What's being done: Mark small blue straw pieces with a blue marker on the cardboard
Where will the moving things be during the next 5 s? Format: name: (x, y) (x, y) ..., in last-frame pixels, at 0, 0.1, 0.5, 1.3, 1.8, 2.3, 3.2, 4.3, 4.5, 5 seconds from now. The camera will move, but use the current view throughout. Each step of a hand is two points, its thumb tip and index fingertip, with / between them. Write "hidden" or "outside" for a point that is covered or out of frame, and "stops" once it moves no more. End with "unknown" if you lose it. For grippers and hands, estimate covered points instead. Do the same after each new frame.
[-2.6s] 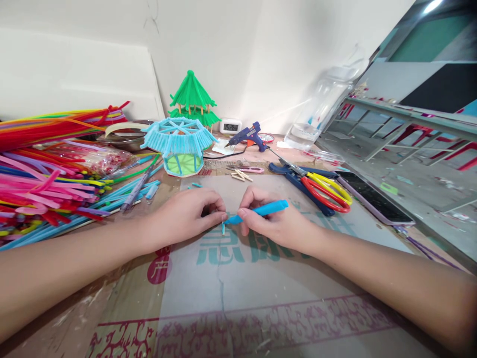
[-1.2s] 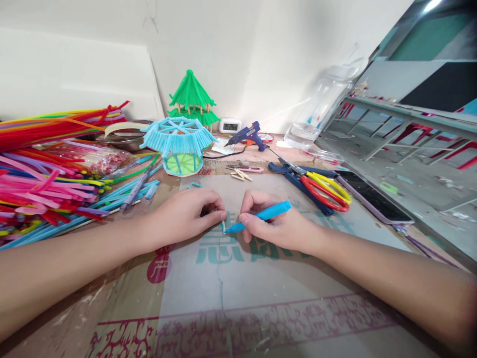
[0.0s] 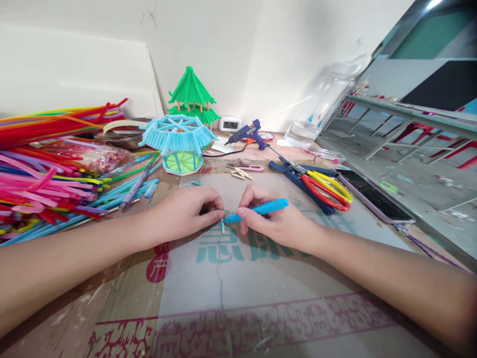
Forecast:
right hand: (234, 213)/(245, 215) (232, 215)/(244, 214) (233, 215)/(244, 216) (234, 218)/(246, 220) (235, 217)/(245, 221) (233, 219)/(244, 222) (232, 226)/(244, 223) (231, 218)/(243, 215) (231, 224)/(243, 222) (232, 222)/(242, 220)

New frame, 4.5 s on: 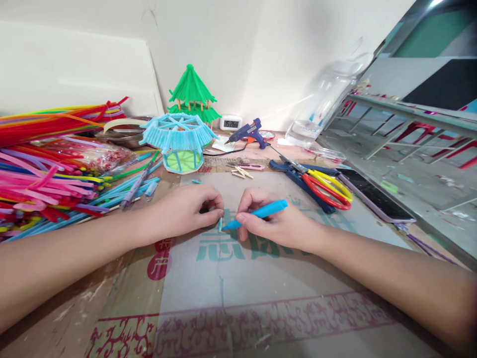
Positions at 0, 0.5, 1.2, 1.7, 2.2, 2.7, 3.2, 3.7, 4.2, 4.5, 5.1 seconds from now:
blue marker: (256, 216) (256, 213) (260, 209) (282, 184) (263, 192) (260, 193) (275, 191) (272, 202) (272, 205) (272, 205) (271, 208)
small blue-tinted stick piece: (220, 225) (219, 224) (221, 223) (228, 206) (236, 217) (234, 218) (227, 203) stops
left hand: (221, 213)/(217, 216) (222, 212)/(217, 216) (219, 235)/(217, 217) (225, 219)/(224, 199) (229, 229)/(233, 210) (230, 229)/(232, 209) (225, 215)/(225, 198) stops
right hand: (232, 223)/(244, 221) (233, 220)/(243, 218) (237, 210)/(248, 214) (262, 178)/(256, 180) (238, 209)/(249, 197) (236, 208)/(247, 197) (264, 180)/(252, 187) (251, 193)/(261, 202) (251, 197)/(261, 206) stops

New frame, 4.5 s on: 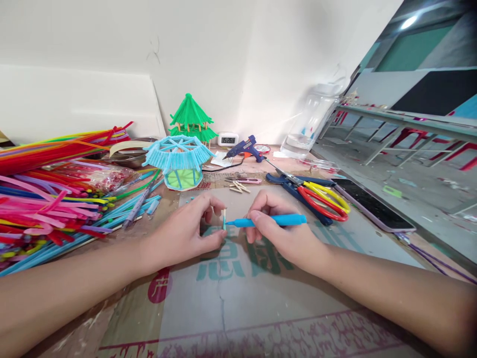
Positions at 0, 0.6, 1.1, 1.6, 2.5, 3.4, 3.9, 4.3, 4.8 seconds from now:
blue marker: (267, 221) (267, 225) (266, 225) (265, 219) (267, 217) (268, 215) (263, 216) (257, 218) (257, 217)
small blue-tinted stick piece: (224, 220) (224, 220) (224, 221) (225, 221) (225, 223) (225, 224) (224, 232) stops
left hand: (223, 232)/(221, 214) (225, 232)/(221, 213) (224, 233)/(220, 214) (224, 234)/(221, 214) (223, 236)/(222, 217) (223, 236)/(223, 217) (224, 243)/(219, 231) stops
right hand: (248, 214)/(256, 221) (247, 217)/(256, 224) (246, 219)/(254, 225) (247, 210)/(256, 218) (248, 206)/(257, 216) (249, 201)/(257, 212) (244, 210)/(253, 219) (239, 212)/(245, 218) (239, 210)/(247, 217)

